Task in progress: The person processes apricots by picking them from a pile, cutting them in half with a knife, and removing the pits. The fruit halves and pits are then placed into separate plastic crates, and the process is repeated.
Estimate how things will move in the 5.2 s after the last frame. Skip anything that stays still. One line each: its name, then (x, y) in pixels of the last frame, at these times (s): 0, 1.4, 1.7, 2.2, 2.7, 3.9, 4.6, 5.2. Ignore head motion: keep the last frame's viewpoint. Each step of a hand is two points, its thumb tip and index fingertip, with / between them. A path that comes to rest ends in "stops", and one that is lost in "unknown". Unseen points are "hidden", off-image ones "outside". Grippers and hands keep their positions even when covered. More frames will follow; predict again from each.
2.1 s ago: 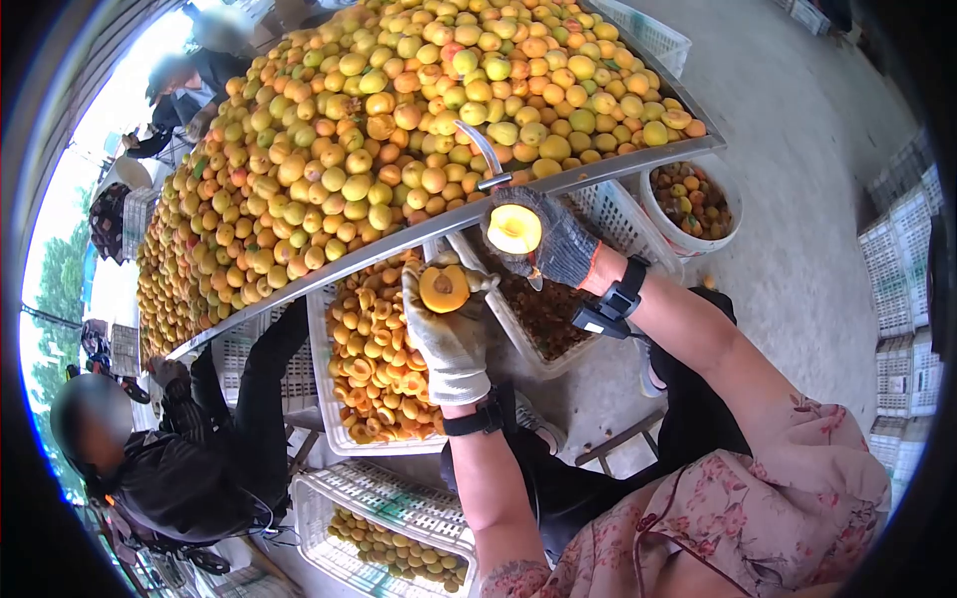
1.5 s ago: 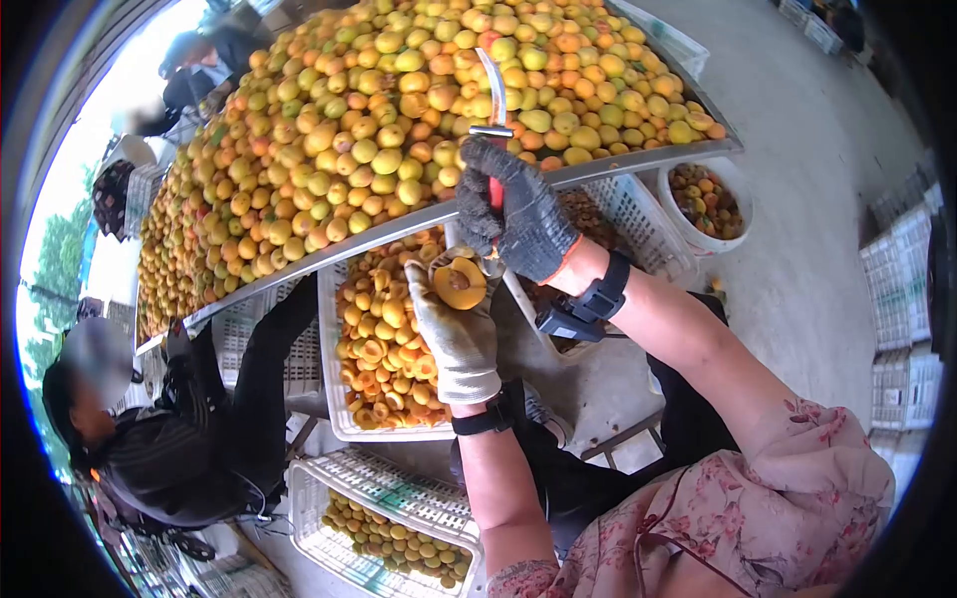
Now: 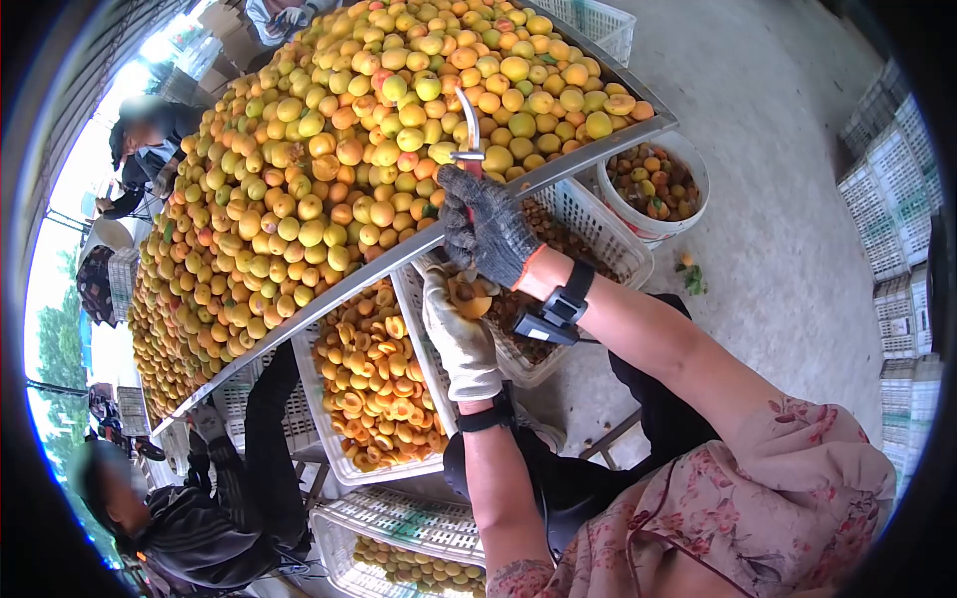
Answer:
red-handled curved knife: (473, 161) (474, 271) (451, 166) (361, 141) (384, 277) (409, 315) (428, 299) (417, 311)
yellow apricot: hidden hidden hidden (360, 166) (365, 317) (361, 311) (394, 288) (386, 300)
left hand: (427, 278)/(448, 267) (317, 348)/(325, 356) (321, 345)/(313, 355) (343, 332)/(339, 310) (346, 337)/(357, 299) (346, 324)/(362, 296) (365, 302)/(378, 272) (370, 310)/(391, 282)
right hand: (444, 174)/(458, 197) (490, 295)/(495, 276) (451, 191)/(457, 178) (367, 174)/(367, 158) (396, 312)/(392, 279) (415, 324)/(419, 328) (434, 310)/(440, 302) (421, 317)/(428, 306)

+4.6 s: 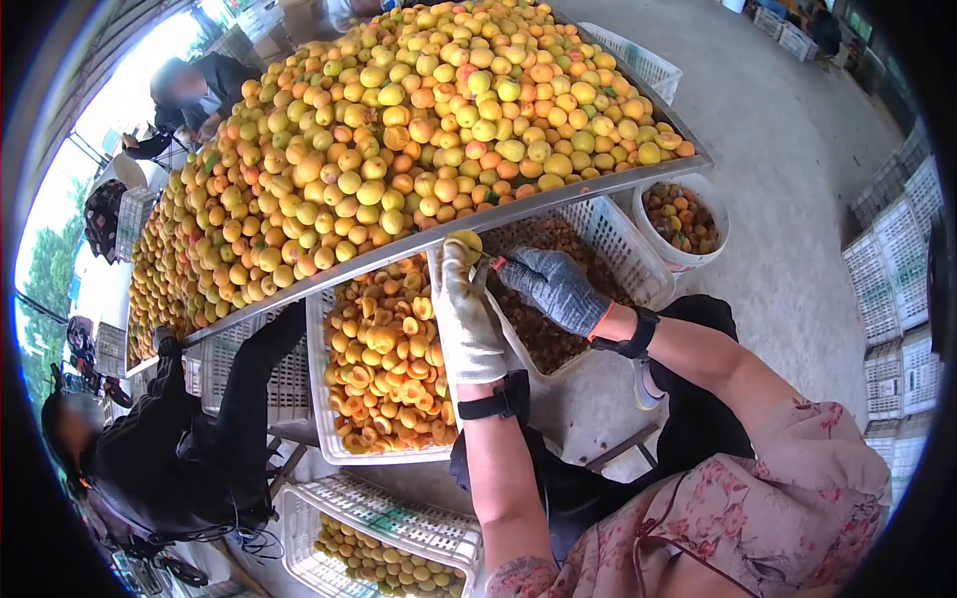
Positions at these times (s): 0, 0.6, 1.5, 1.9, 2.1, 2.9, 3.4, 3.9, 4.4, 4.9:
red-handled curved knife: (495, 262) (488, 267) (507, 217) (488, 238) (496, 224) (376, 239) (473, 40) (566, 157) (562, 160) (574, 164)
yellow apricot: (464, 247) (461, 251) (506, 259) (488, 270) (476, 277) (374, 324) (426, 298) (509, 266) (514, 256) (520, 251)
yellow apricot half: hidden hidden hidden hidden (499, 265) (379, 278) hidden hidden hidden hidden
left hand: (436, 251)/(447, 231) (445, 255)/(468, 236) (487, 253)/(485, 242) (464, 262)/(484, 259) (450, 264)/(485, 271) (340, 329)/(375, 302) (386, 296)/(419, 266) (480, 255)/(510, 244) (484, 249)/(504, 233) (494, 236)/(516, 241)
right hand: (502, 271)/(503, 269) (495, 271)/(496, 266) (500, 228)/(490, 234) (471, 250)/(487, 246) (484, 243)/(482, 240) (384, 252)/(386, 250) outside/(439, 11) (535, 157)/(528, 178) (550, 162)/(516, 161) (546, 163)/(552, 181)

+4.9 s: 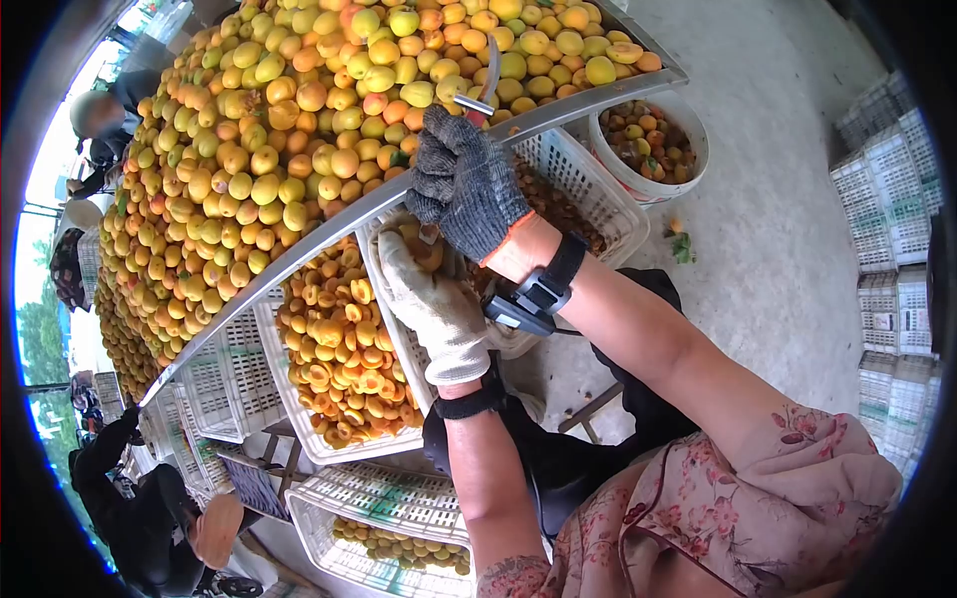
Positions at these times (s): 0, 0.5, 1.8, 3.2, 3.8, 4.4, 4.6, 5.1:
red-handled curved knife: (477, 111) (495, 108) (348, 121) (347, 308) (348, 300) (353, 283) (353, 281) (350, 226)
yellow apricot: (422, 247) (455, 233) hidden hidden hidden hidden hidden hidden
red-orange apricot: hidden hidden hidden (302, 310) (302, 306) (306, 276) (305, 272) (359, 273)
left hand: (383, 236)/(415, 233) (424, 235)/(446, 231) (290, 307)/(273, 309) (268, 329)/(295, 289) (276, 321)/(306, 293) (286, 300)/(313, 266) (292, 296)/(312, 267) (375, 284)/(343, 249)
right hand: (434, 118)/(448, 142) (456, 105)/(470, 136) (367, 116)/(357, 108) (363, 324)/(358, 303) (359, 311)/(361, 301) (365, 303)/(363, 283) (364, 298)/(364, 277) (349, 255)/(356, 257)

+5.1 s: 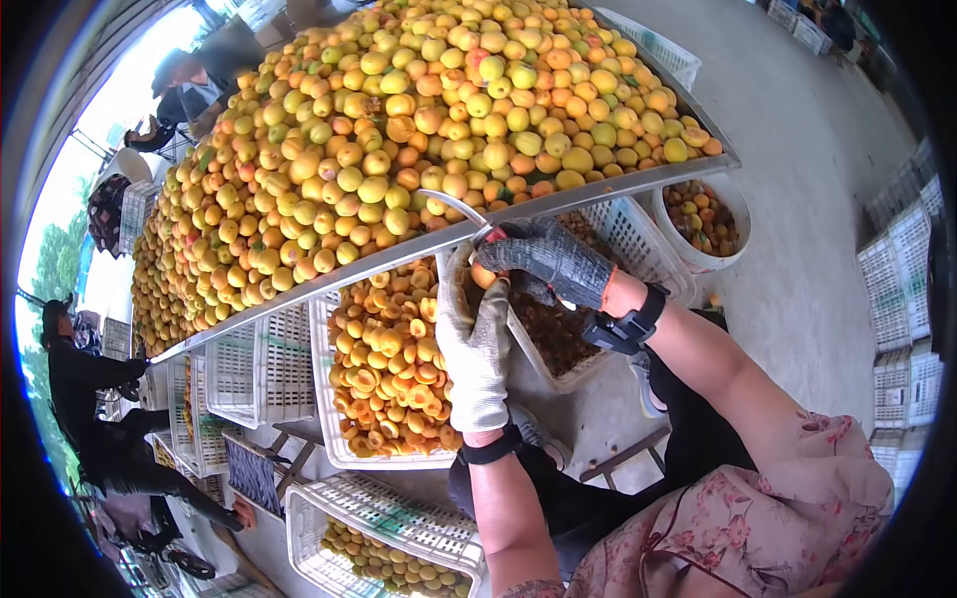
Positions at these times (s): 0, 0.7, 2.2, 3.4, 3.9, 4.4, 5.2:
red-handled curved knife: (489, 230) (490, 233) (599, 155) (385, 343) (379, 287) (403, 292) (386, 135)
red-orange apricot: (484, 272) (479, 275) (537, 260) hidden hidden hidden hidden
left hand: (496, 284)/(472, 250) (369, 310)/(362, 312) (550, 275)/(538, 247) (413, 325)/(365, 313) (413, 299)/(372, 286) (350, 319)/(330, 313) (379, 283)/(365, 277)
right hand: (486, 253)/(484, 259) (493, 264)/(480, 265) (578, 149)/(573, 170) (454, 375)/(444, 351) (434, 358)/(431, 345) (408, 295)/(408, 290) (399, 141)/(380, 114)

